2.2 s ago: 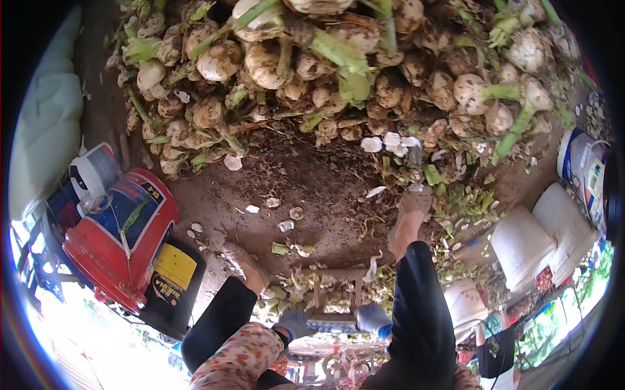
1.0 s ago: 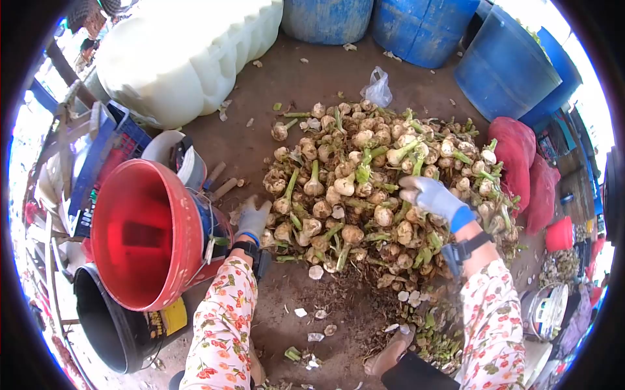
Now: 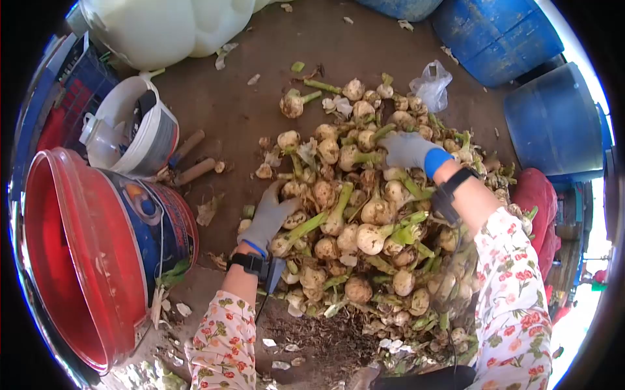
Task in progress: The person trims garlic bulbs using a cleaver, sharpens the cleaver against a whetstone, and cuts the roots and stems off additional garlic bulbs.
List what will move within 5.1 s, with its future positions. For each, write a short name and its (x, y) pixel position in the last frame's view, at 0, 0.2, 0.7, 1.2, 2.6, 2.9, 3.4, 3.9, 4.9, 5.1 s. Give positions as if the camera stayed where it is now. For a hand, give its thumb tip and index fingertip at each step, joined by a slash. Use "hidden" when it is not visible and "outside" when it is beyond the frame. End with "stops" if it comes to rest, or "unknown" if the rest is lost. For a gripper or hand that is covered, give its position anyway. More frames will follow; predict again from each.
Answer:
bunch of garlic bulbs: (347, 208) (349, 208) (361, 294) (357, 347) (323, 347) stops
left hand: (302, 198)/(289, 182) (312, 193)/(302, 178) (344, 322)/(337, 283) (320, 367)/(323, 348) outside/(416, 369) outside (237, 324)/(220, 302) (269, 261)/(262, 240) (356, 316)/(351, 304) outside/(389, 386)
right hand: (383, 162)/(386, 148) (380, 163)/(375, 152) (366, 269)/(362, 244) (389, 375)/(378, 352) (465, 374)/(488, 351) outside outside outside outside outside

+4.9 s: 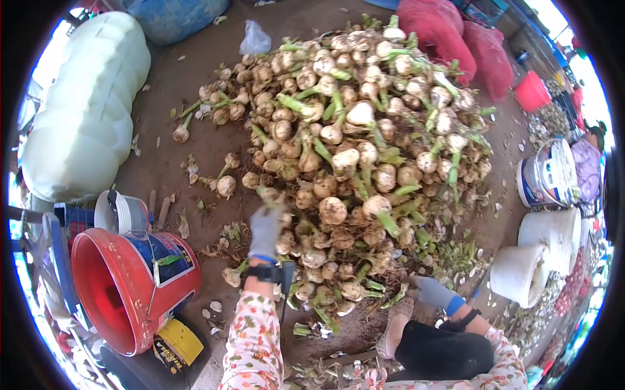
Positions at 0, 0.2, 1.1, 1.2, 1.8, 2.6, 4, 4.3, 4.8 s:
cleaver with blue-banded handle: (476, 292) (476, 292) (476, 292) (476, 292) (476, 292) (476, 279) outside (355, 389) (364, 370)
small wooden stool: (350, 367) (350, 367) hidden hidden (356, 369) outside stops
garlic bulb with stem: hidden hidden hidden hidden hidden hidden (348, 367) (354, 360) (358, 349)
left hand: (281, 206)/(281, 204) (304, 239)/(313, 233) (407, 339)/(398, 313) (366, 357)/(357, 337) (353, 388)/(351, 385) (322, 356)/(314, 352) (346, 377)/(348, 356) (354, 373)/(353, 354) (363, 361)/(362, 345)
right hand: (407, 294)/(406, 281) (404, 284)/(390, 271) (530, 304)/(523, 301) (462, 335)/(463, 334) (381, 316)/(384, 318) (466, 291)/(467, 293) (379, 375)/(375, 369) (388, 375)/(387, 371) (389, 360)/(390, 354)

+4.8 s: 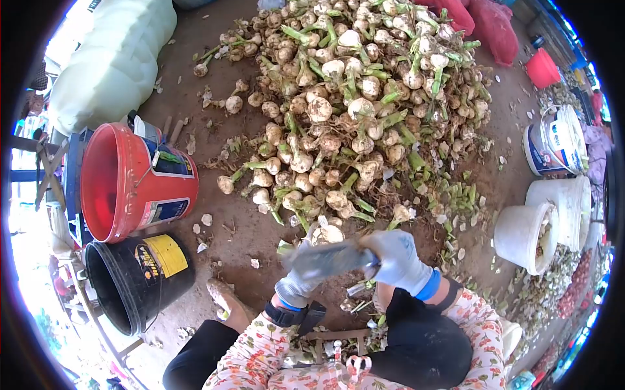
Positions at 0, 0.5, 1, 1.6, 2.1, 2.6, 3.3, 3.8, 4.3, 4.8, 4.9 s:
cleaver with blue-banded handle: (330, 260) (356, 208) (368, 223) (369, 205) (319, 250) (314, 266) (363, 202) (353, 203) (374, 199) (334, 260) (344, 227)
garlic bulb with stem: (327, 237) (328, 246) (332, 258) hidden hidden hidden hidden hidden hidden hidden hidden
garlic bulb with stem: hidden hidden (311, 208) (291, 202) (313, 230) (323, 237) (325, 245) (334, 264) (350, 282) stops
garlic bulb with stem: hidden hidden hidden hidden hidden hidden hidden (313, 226) (313, 226) (340, 242) (336, 242)
left hand: (331, 252)/(333, 234) (345, 272)/(340, 221) (347, 260)/(342, 253) (302, 212)/(290, 207) (333, 252)/(315, 215) (320, 235)/(324, 222) (334, 277)/(335, 231) (355, 268)/(346, 254) (313, 236)/(302, 222) (355, 238)/(351, 232) (348, 246)/(342, 238)
right hand: (364, 260)/(364, 248) (359, 251)/(360, 243) (371, 239)/(379, 224) (381, 237)/(384, 226) (359, 255)/(356, 243) (359, 269)/(358, 254) (371, 242)/(374, 232) (368, 238)/(369, 227) (383, 237)/(388, 224) (365, 257)/(362, 237) (377, 239)/(375, 224)

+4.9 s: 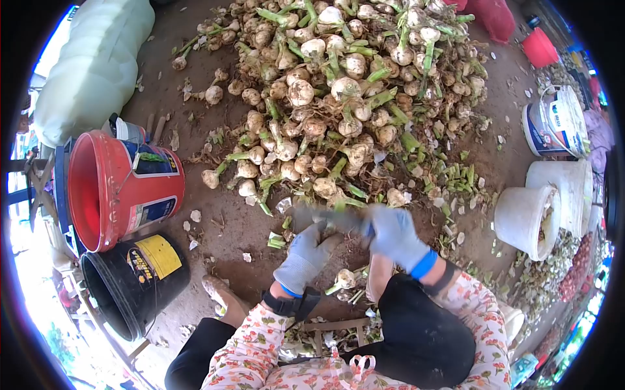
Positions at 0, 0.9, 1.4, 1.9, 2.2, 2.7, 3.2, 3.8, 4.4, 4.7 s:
cleaver with blue-banded handle: (332, 218) (325, 245) (364, 202) (362, 199) (369, 233) (313, 266) (374, 179) (364, 198) (364, 196) (361, 201)
garlic bulb with stem: (325, 234) (330, 222) (325, 242) (364, 222) stops
garlic bulb with stem: hidden hidden hidden (295, 250) (299, 238) (317, 235) (327, 241) (325, 247) (365, 237) (365, 237)
garlic bulb with stem: hidden (324, 187) (324, 187) (324, 187) (324, 187) (324, 187) (324, 187) (324, 187) (333, 227) (343, 244)
left hand: (337, 239)/(331, 229) (351, 246)/(331, 209) (341, 255)/(332, 232) (302, 260)/(282, 242) (311, 252)/(300, 229) (327, 246)/(322, 221) (343, 264)/(333, 222) (342, 249)/(333, 228) (341, 210)/(339, 207) (354, 240)/(350, 232)
right hand: (368, 229)/(365, 213) (371, 245)/(364, 229) (391, 219)/(390, 207) (375, 230)/(379, 216) (362, 244)/(360, 232) (354, 261)/(350, 246) (365, 222)/(364, 215) (381, 230)/(384, 218) (388, 221)/(391, 208) (390, 224)/(390, 212)

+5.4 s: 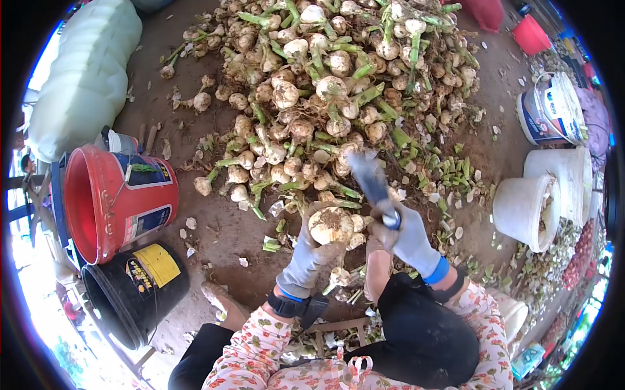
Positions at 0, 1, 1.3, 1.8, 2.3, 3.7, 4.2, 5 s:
cleaver with blue-banded handle: (371, 181) (367, 198) (364, 196) (309, 259) (356, 198) (330, 249) (353, 202) (300, 263)
garlic bulb with stem: (330, 226) (329, 240) (329, 240) (329, 240) (329, 240) (329, 240) (329, 240) hidden
garlic bulb with stem: hidden (310, 216) (314, 214) (317, 231) (319, 253) hidden hidden hidden
garlic bulb with stem: hidden hidden hidden hidden hidden (309, 235) (295, 241) hidden
left hand: (345, 248)/(330, 204) (302, 236)/(294, 212) (311, 224)/(313, 201) (333, 245)/(315, 213) (327, 279)/(329, 231) (322, 259)/(308, 230) (286, 229)/(259, 218) (328, 250)/(311, 223)
right hand: (369, 233)/(373, 220) (381, 228)/(385, 216) (374, 231)/(379, 219) (356, 259)/(351, 241) (386, 224)/(386, 213) (360, 254)/(357, 238) (371, 235)/(376, 222) (346, 264)/(344, 247)

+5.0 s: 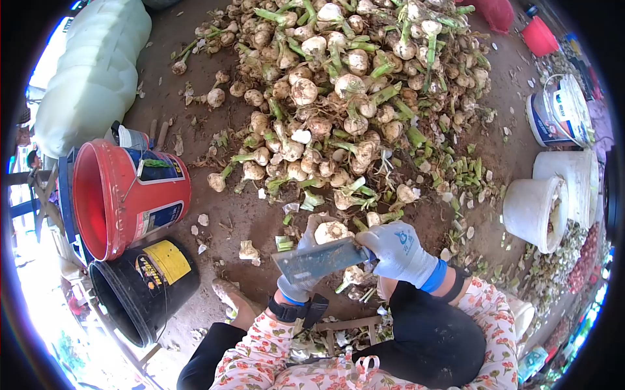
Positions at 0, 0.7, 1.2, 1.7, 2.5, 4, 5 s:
cleaver with blue-banded handle: (320, 260) (376, 190) (363, 223) (419, 192) (361, 257) (440, 187) (407, 197)
garlic bulb with stem: (331, 234) (352, 232) (353, 254) hidden hidden hidden hidden
garlic bulb with stem: (343, 199) (343, 199) (343, 199) (346, 196) (377, 232) hidden hidden
garlic bulb with stem: (406, 194) (406, 194) (406, 194) (406, 194) (406, 194) (411, 196) (386, 222)
left hand: (349, 247)/(332, 220) (366, 259)/(364, 217) (368, 254)/(363, 240) (358, 196)/(331, 196) (388, 247)/(374, 220) (412, 206)/(408, 180) (389, 234)/(395, 206)
right hand: (365, 261)/(365, 244) (380, 238)/(378, 227) (389, 237)/(389, 221) (425, 224)/(431, 213) (401, 262)/(403, 247) (438, 223)/(443, 216) (404, 243)/(401, 230)

